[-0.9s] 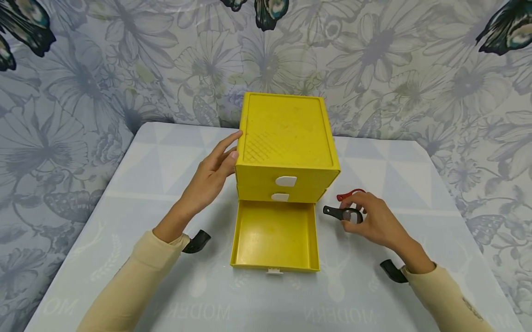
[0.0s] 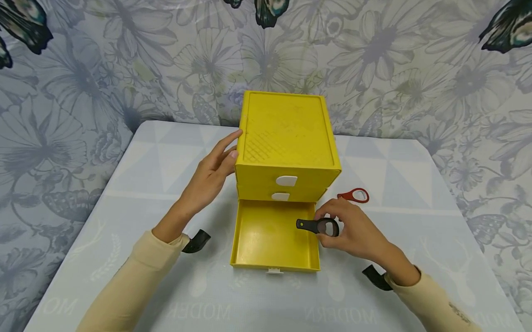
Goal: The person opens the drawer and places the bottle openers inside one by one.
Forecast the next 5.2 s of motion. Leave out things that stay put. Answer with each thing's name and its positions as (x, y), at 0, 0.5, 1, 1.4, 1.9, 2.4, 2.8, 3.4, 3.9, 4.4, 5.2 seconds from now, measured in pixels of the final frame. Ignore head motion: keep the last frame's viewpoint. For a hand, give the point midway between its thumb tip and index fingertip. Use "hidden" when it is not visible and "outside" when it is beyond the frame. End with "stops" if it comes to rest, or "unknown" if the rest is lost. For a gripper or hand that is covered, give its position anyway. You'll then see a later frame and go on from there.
black bottle opener: (319, 227) (299, 232) (280, 236) (267, 233) (259, 240) stops
right hand: (318, 231) (298, 237) (281, 240) (269, 238) (261, 244) (256, 244) (260, 245) (281, 242) (302, 238) (326, 225) (352, 203)

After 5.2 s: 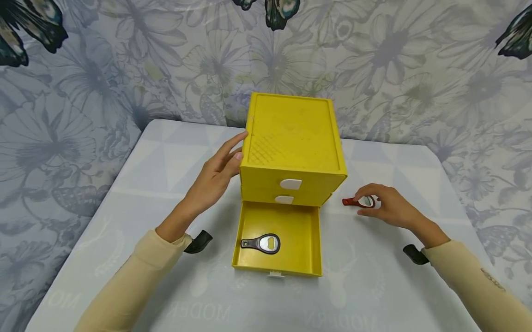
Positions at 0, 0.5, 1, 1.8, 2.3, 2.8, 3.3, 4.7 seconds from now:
red bottle opener: (360, 202) (360, 201) (360, 202) (358, 205) (353, 210) (343, 221) (331, 222) (288, 235)
right hand: (358, 208) (361, 204) (360, 205) (356, 207) (351, 213) (341, 225) (329, 228) (288, 240)

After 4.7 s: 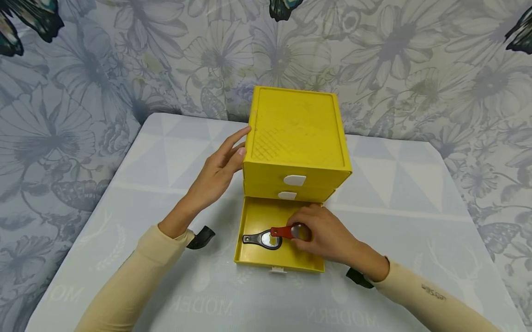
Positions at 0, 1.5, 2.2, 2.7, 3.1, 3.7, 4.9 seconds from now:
yellow plastic drawer with white handle: (280, 235) (280, 235) (280, 235) (280, 235) (284, 235) (283, 226) (284, 201)
right hand: (291, 236) (293, 249) (290, 284) (293, 282) (289, 278) (287, 264) (289, 210)

